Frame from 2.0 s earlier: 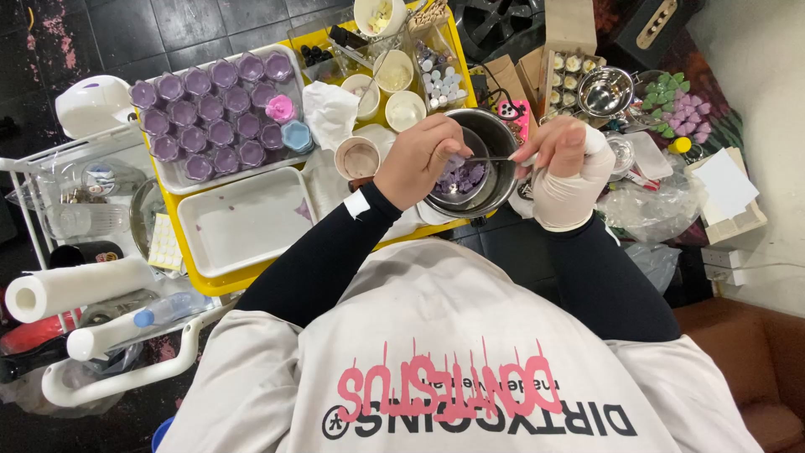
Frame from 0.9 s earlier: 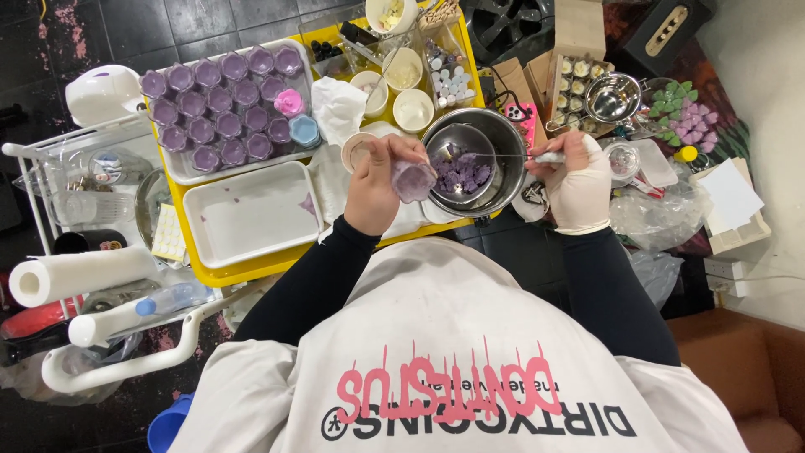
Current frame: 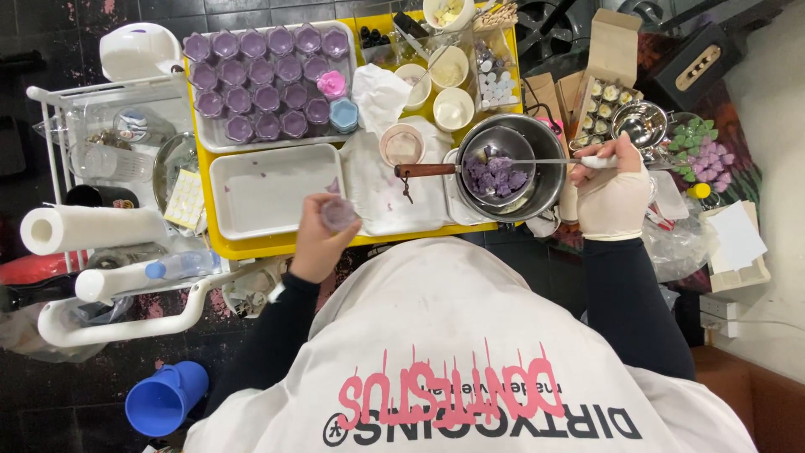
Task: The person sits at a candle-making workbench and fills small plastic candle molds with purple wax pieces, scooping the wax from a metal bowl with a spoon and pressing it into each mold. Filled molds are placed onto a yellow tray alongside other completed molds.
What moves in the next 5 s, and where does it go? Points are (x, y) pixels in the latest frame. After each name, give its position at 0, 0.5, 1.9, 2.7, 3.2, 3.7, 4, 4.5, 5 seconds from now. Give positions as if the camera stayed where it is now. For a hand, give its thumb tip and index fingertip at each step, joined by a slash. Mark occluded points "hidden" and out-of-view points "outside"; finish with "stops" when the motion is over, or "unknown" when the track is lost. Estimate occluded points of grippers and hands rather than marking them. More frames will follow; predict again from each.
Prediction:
clear hexagonal candle mold with purple wax residue: (337, 214) (385, 195) stops
clear hexagonal candle mold with purple wax: (239, 128) (239, 128) (236, 125) (251, 140) (424, 148) (492, 175) (496, 186) (489, 202) (495, 180)
thin metal spatula with white handle: (557, 161) (559, 166) (552, 169) (546, 165) (588, 171) (566, 213) (549, 226) (526, 217) (514, 209)
left hand: (358, 225)/(338, 198) (400, 217)/(379, 174) (260, 136)/(210, 122) (281, 144)/(225, 124) (394, 139)/(416, 135) (473, 142)/(494, 162) (480, 153)/(499, 175) (482, 168)/(487, 180) (479, 148)/(487, 161)
right hand: (631, 139)/(608, 157) (635, 147)/(612, 165) (625, 153)/(603, 166) (627, 156)/(595, 172) (700, 189)/(636, 193) (682, 328)/(615, 262) (651, 353)/(581, 281) (581, 266)/(556, 260) (579, 247)/(551, 240)

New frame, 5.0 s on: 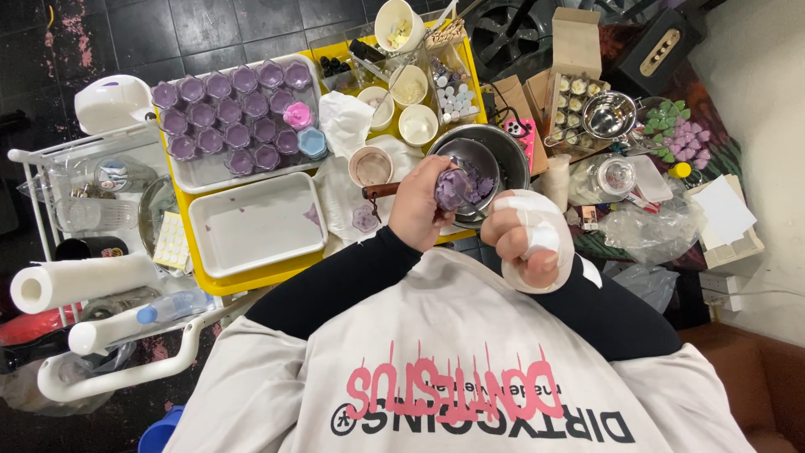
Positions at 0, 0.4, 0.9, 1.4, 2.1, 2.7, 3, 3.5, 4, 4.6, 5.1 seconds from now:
clear hexagonal candle mold with purple wax: (452, 189) (455, 169) (451, 156) (457, 163) (456, 158) hidden hidden hidden (455, 150) (449, 147) (454, 155)
thin metal spatula with white handle: (481, 213) (518, 183) (516, 178) (496, 199) (506, 178) (507, 173) (510, 169) (515, 163) (521, 172) (499, 198) (515, 194)
left hand: (441, 158)/(450, 169) (447, 140)/(457, 153) (444, 130)/(453, 140) (446, 136)/(457, 145) (458, 137)/(458, 150) (470, 145)/(462, 146) (471, 148)/(465, 146) (471, 161)/(465, 155) (465, 144)/(462, 137) (451, 124)/(447, 128) (436, 119)/(454, 135)
right hand: (545, 243)/(520, 238) (631, 204)/(568, 214) (612, 236)/(553, 226) (517, 284)/(513, 251) (604, 202)/(547, 206) (609, 186)/(553, 196) (615, 169)/(559, 181) (621, 132)/(569, 158) (631, 178)/(569, 197) (575, 216)/(553, 233) (586, 271)/(537, 236)

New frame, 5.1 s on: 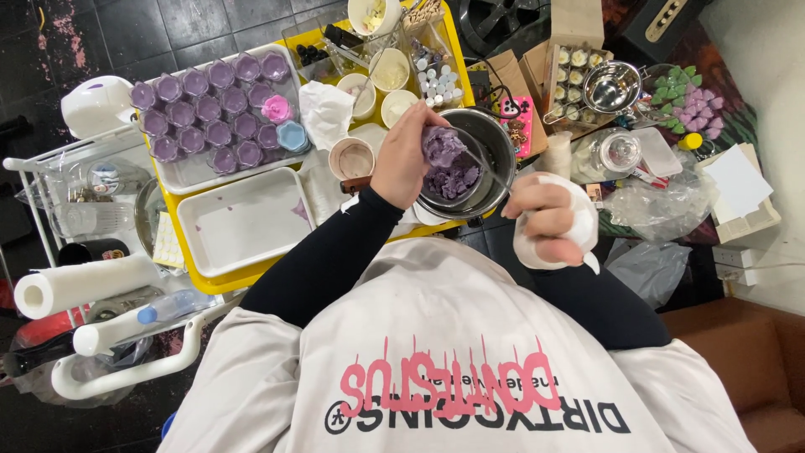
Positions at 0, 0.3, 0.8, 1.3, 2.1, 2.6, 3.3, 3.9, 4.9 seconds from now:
clear hexagonal candle mold with purple wax: (440, 146) (442, 152) (443, 165) (442, 161) (443, 151) (427, 132) (414, 146) (403, 158) (441, 167)
thin metal spatula with white handle: (501, 184) (484, 192) (487, 192) (493, 182) (492, 177) (491, 175) (496, 158) (500, 159) (478, 203)
left hand: (419, 110)/(439, 125) (419, 109)/(443, 130) (431, 121)/(446, 146) (431, 116)/(446, 139) (448, 119)/(442, 128) (411, 103)/(431, 107) (392, 117)/(415, 115) (379, 127)/(409, 140) (416, 144)/(436, 145)
right hand: (576, 260)/(527, 225) (514, 293)/(506, 246) (532, 249)/(513, 234) (583, 208)/(529, 219) (564, 219)/(527, 214) (533, 160)/(519, 189) (576, 130)/(551, 135) (595, 127)/(557, 129) (493, 316)/(495, 256)

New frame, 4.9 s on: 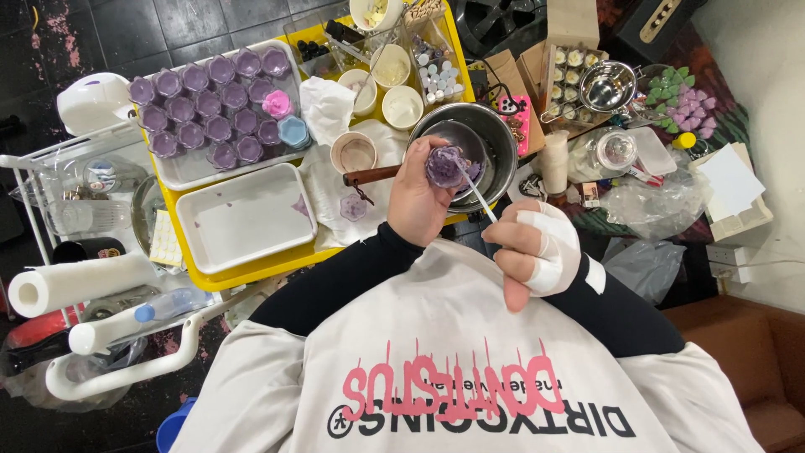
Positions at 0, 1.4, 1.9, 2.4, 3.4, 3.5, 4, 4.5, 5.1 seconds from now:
clear hexagonal candle mold with purple wax: (444, 166) (444, 174) (423, 141) (415, 155) (418, 162) (418, 162) (421, 161) (417, 163) (417, 167)
thin metal spatula with white handle: (483, 203) (490, 196) (503, 171) (489, 159) (488, 147) (490, 146) (492, 146) (491, 145) (489, 154)
left hand: (419, 144)/(439, 145) (421, 144)/(441, 153) (409, 117)/(419, 126) (393, 130)/(410, 134) (396, 138)/(414, 144) stops
right hand: (498, 315)/(500, 256) (560, 235)/(526, 235) (602, 200)/(552, 204) (560, 132)/(542, 146) (554, 121)/(537, 130) (557, 124)/(540, 132) (560, 119)/(543, 129) (559, 119)/(543, 128) (555, 121)/(536, 129)

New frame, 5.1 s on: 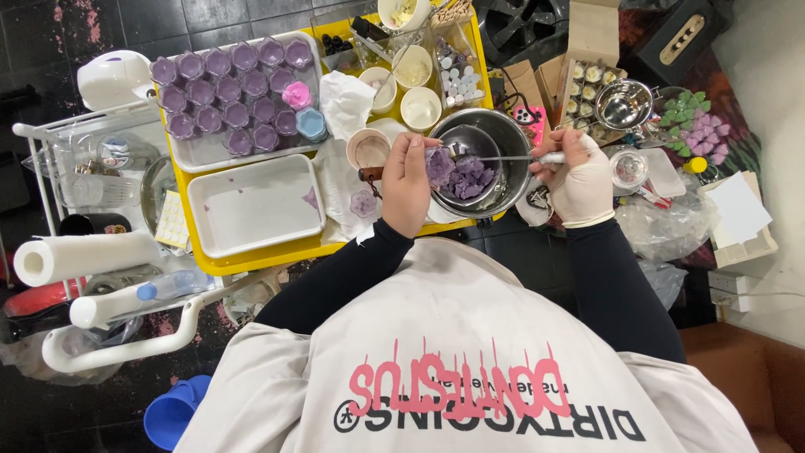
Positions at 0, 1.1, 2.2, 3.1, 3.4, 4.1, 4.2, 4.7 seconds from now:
clear hexagonal candle mold with purple wax: (436, 166) (440, 168) (466, 165) (468, 173) (473, 182) (467, 167) (468, 167) (473, 178)
thin metal spatula with white handle: (507, 159) (499, 188) (538, 179) (502, 206) (496, 207) (508, 207) stops
left hand: (416, 140)/(434, 147) (419, 141)/(440, 150) (436, 137)/(468, 147) (434, 142)/(461, 153) (443, 150)/(465, 164) (438, 143)/(459, 145) (438, 144)/(459, 146) (448, 147)/(465, 156)
right hand: (577, 131)/(556, 137) (540, 194)/(537, 191) (674, 264)/(599, 232) (560, 317)/(530, 261) (510, 276)/(518, 255) (561, 325)/(533, 259) (548, 326)/(530, 257) (547, 295)/(529, 247)

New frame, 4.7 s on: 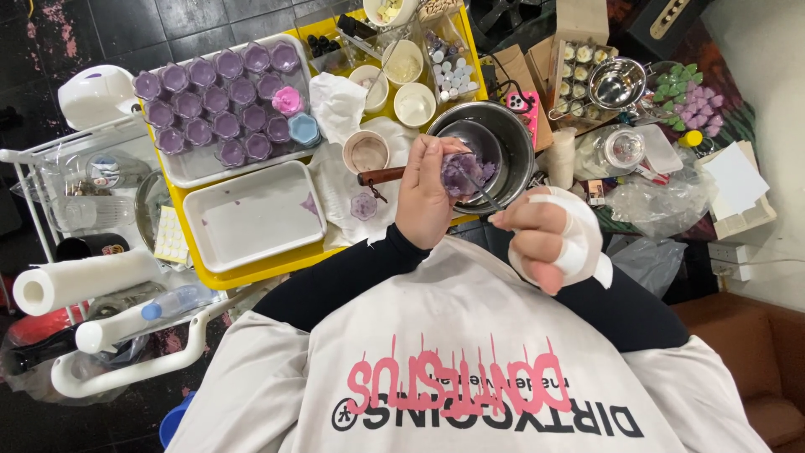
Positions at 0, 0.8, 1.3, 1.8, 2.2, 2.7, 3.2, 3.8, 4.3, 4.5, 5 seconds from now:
clear hexagonal candle mold with purple wax: (459, 174) (457, 174) (449, 160) (456, 155) (454, 146) (439, 173) (421, 182) (424, 165) (421, 164) (424, 157) (447, 160)
thin metal spatula with white handle: (492, 203) (510, 176) (511, 168) (507, 173) (508, 172) (514, 159) (511, 154) (521, 150) (531, 142) (573, 143) (495, 198)
left hand: (431, 144)/(450, 153) (435, 144)/(451, 154) (423, 139)/(437, 143) (469, 148)/(460, 144) (462, 134)/(453, 134) (411, 130)/(435, 148) (392, 142)/(414, 159) (400, 148)/(410, 143) (395, 147)/(421, 125) (399, 141)/(429, 123) (412, 128)/(450, 125)
right hand: (537, 291)/(518, 242) (583, 209)/(545, 196) (618, 149)/(568, 162) (574, 153)/(555, 168) (568, 185)/(542, 191) (580, 158)/(577, 139) (583, 148)/(577, 134) (612, 139)/(585, 141) (626, 142)/(598, 147) (706, 169)/(644, 169) (552, 311)/(535, 256)

